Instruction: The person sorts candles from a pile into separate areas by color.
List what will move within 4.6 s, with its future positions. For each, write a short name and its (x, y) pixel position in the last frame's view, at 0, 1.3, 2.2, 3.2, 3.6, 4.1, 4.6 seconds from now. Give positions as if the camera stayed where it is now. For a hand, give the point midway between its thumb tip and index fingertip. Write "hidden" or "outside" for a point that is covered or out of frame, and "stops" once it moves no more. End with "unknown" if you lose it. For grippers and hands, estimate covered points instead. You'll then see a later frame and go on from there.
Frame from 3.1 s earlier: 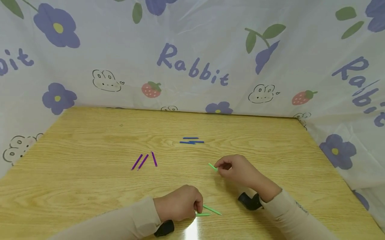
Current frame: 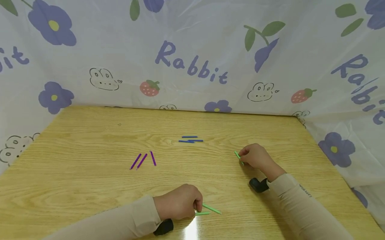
right hand: (233, 158) (231, 148) (214, 171) (203, 194) (202, 200) (202, 202) (205, 201)

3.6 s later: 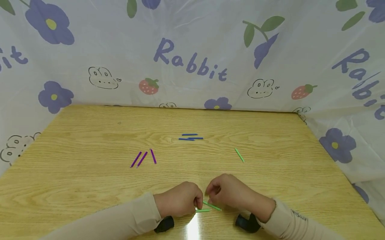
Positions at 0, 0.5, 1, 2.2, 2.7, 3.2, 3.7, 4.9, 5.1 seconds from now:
green candle: (212, 206) (212, 206) (213, 203) (215, 198) (220, 185) (228, 169) (240, 158) (249, 152) (249, 153)
right hand: (202, 197) (203, 199) (205, 199) (207, 192) (211, 179) (220, 163) (230, 152) (240, 148) (241, 148)

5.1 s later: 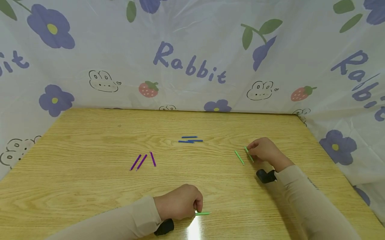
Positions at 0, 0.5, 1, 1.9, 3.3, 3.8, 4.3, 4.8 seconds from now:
green candle: (202, 214) (202, 214) (202, 214) (206, 192) (223, 157) (227, 152) (231, 152) (233, 153)
left hand: (189, 212) (189, 212) (189, 212) (195, 192) (216, 161) (220, 156) (224, 156) (226, 156)

